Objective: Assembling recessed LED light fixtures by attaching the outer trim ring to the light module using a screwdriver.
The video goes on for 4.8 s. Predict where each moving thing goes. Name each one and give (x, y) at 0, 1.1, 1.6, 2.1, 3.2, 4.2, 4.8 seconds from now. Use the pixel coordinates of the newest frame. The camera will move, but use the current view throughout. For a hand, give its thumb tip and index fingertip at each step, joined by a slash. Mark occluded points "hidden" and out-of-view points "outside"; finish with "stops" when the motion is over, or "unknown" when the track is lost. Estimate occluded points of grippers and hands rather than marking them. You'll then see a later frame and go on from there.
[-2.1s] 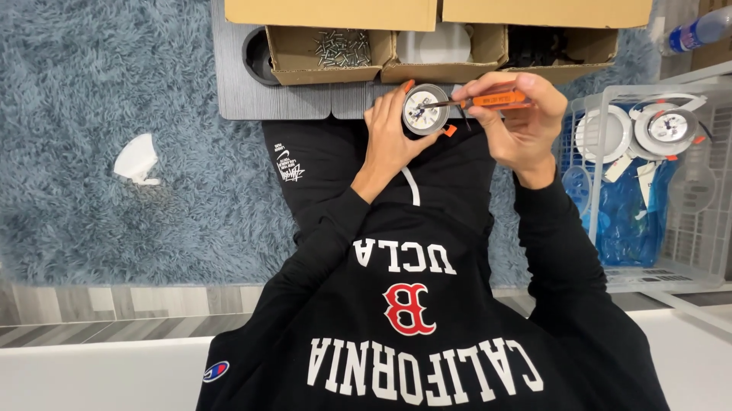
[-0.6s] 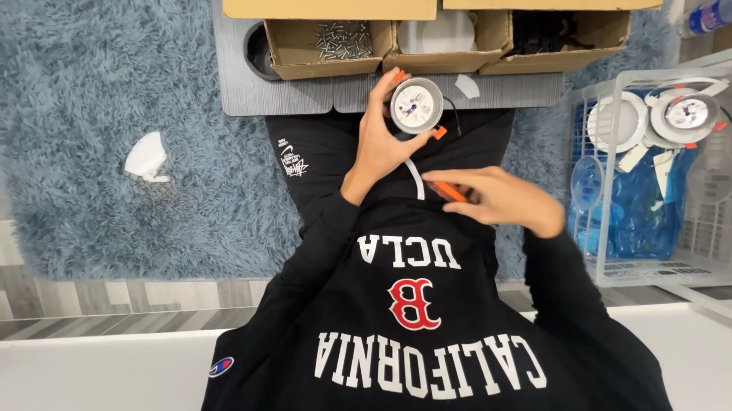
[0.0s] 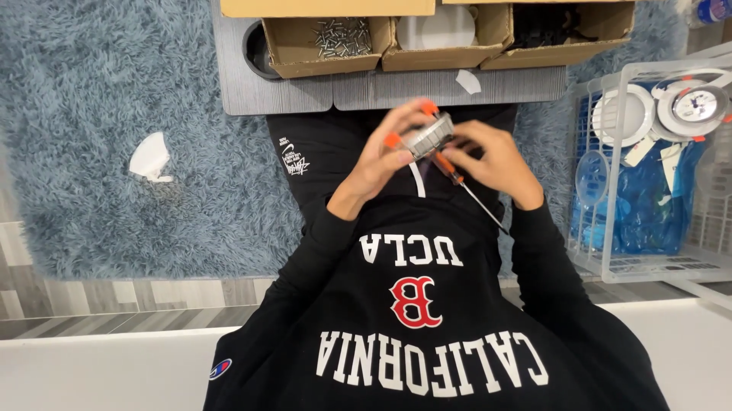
orange-handled screwdriver: (463, 185) (596, 166) (552, 186) (518, 205) (529, 199) (456, 179) (446, 173)
round gray LED module with orange clips: (428, 136) (393, 117) (392, 118) (388, 119) (394, 121) (391, 139) (404, 147)
left hand: (408, 154)/(420, 96) (352, 110)/(420, 98) (357, 109)/(417, 97) (358, 114)/(409, 94) (361, 114)/(414, 98) (358, 135)/(383, 113) (367, 129)/(385, 102)
right hand: (448, 154)/(448, 131) (603, 163)/(616, 144) (645, 200)/(558, 174) (539, 237)/(584, 232) (545, 230)/(602, 210) (454, 194)/(453, 169) (434, 176)/(428, 146)

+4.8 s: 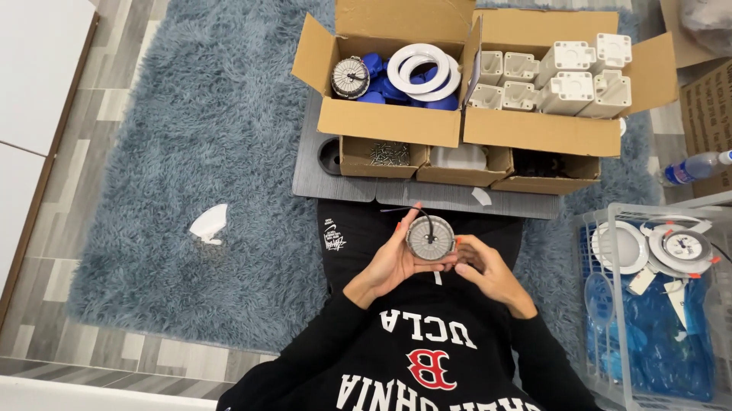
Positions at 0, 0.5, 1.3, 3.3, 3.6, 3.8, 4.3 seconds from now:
round gray LED module with orange clips: (430, 237) (435, 236) (438, 229) (362, 71) stops
small round LED module: hidden hidden hidden hidden (712, 305) (670, 318) (657, 317)
left hand: (402, 218)/(419, 201) (409, 225)/(412, 196) (415, 213)/(424, 206) (333, 90)/(319, 104) (386, 135)/(395, 123) (412, 185)/(422, 175) (457, 245)/(464, 240)
right hand: (453, 267)/(449, 242) (450, 250)/(464, 261) (453, 243)/(464, 258) unknown

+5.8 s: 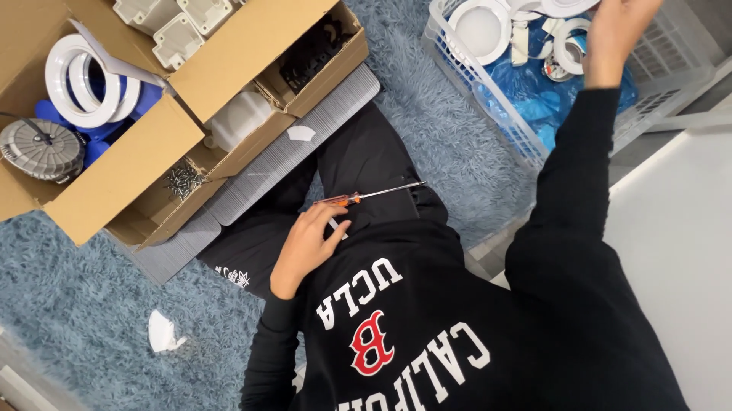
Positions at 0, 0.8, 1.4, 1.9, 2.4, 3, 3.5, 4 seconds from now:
round gray LED module with orange clips: hidden hidden (269, 227) (277, 222) (266, 179) (253, 184) stops
white trim ring: hidden (312, 213) (261, 232) (229, 249) (240, 243) (259, 229) (243, 246) (242, 233)
frosted diffuser disc: hidden (320, 207) (277, 223) (246, 235) (249, 234) (273, 220) (259, 136) (223, 132)
left hand: (347, 225)/(347, 213) (350, 218)/(287, 180) (265, 258)/(240, 193) (186, 270)/(206, 212) (213, 262)/(221, 237) (243, 242)/(250, 228) (233, 263)/(229, 237) (247, 253)/(228, 235)

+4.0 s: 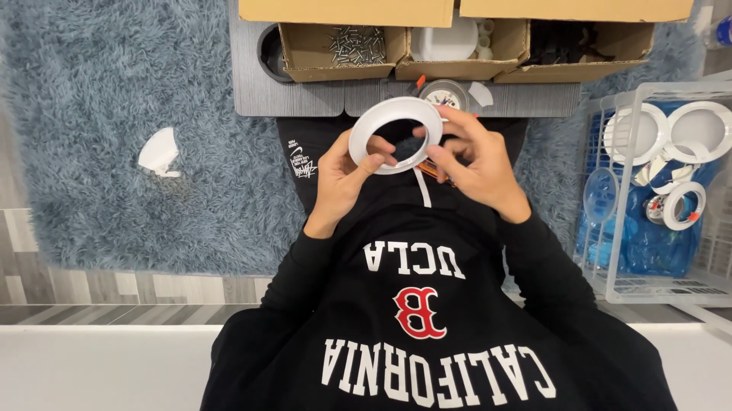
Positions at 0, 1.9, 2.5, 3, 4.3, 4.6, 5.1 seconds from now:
orange-handled screwdriver: (440, 175) (454, 181) (464, 177) (599, 111) (546, 90) (542, 91) (508, 109)
right hand: (436, 147)/(437, 111) (446, 186)/(448, 170) (466, 190)/(469, 168) (598, 104)/outside (541, 90)/(635, 65) (539, 92)/(632, 67) (509, 116)/(559, 98)

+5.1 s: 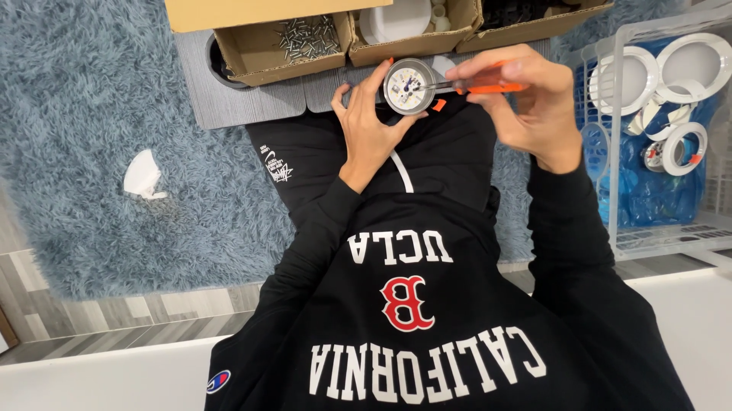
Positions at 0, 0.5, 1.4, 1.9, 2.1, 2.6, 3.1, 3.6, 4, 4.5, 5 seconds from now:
orange-handled screwdriver: (471, 86) (479, 75) (467, 64) (469, 61) (549, 66) (470, 156) (469, 160) (479, 128) (487, 145) (480, 159) (489, 152)
round gray LED module with orange clips: (408, 87) (408, 86) (408, 86) (408, 88) (400, 94) (390, 137) (410, 151) (418, 124) (415, 128) (417, 145) (417, 148)
left hand: (424, 108)/(387, 66) (423, 106)/(386, 64) (422, 106)/(385, 63) (421, 109)/(384, 65) (415, 115)/(373, 66) (424, 163)/(364, 80) (422, 195)/(382, 96) (403, 147)/(369, 130) (396, 142)/(360, 147) (388, 150)/(387, 145) (387, 157)/(361, 157)
right hand: (470, 95)/(511, 71) (477, 81)/(530, 49) (465, 70)/(516, 34) (457, 73)/(533, 27) (544, 62)/(686, 43) (434, 155)/(448, 108) (424, 164)/(445, 132) (433, 129)/(469, 117) (433, 134)/(471, 126) (442, 137)/(462, 118) (441, 137)/(469, 126)

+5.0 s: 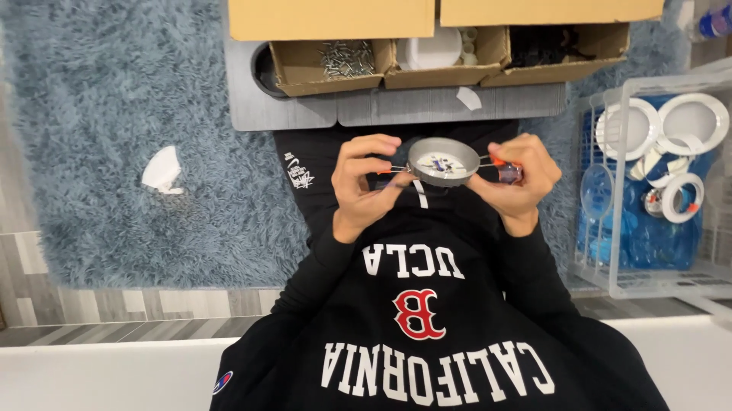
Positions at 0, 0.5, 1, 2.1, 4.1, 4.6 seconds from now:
orange-handled screwdriver: (508, 172) (494, 179) (483, 174) (464, 186) (455, 195) (458, 196)
round gray LED module with orange clips: (443, 161) (437, 164) (427, 158) (420, 183) outside outside
left hand: (415, 166)/(392, 163) (416, 171)/(416, 147) (407, 160)/(386, 162) (412, 191)/(412, 145) outside outside
right hand: (464, 154)/(491, 147) (456, 162)/(478, 135) (452, 157)/(469, 160) (432, 187)/(445, 164) (448, 191)/(447, 177) (633, 150)/(621, 176)

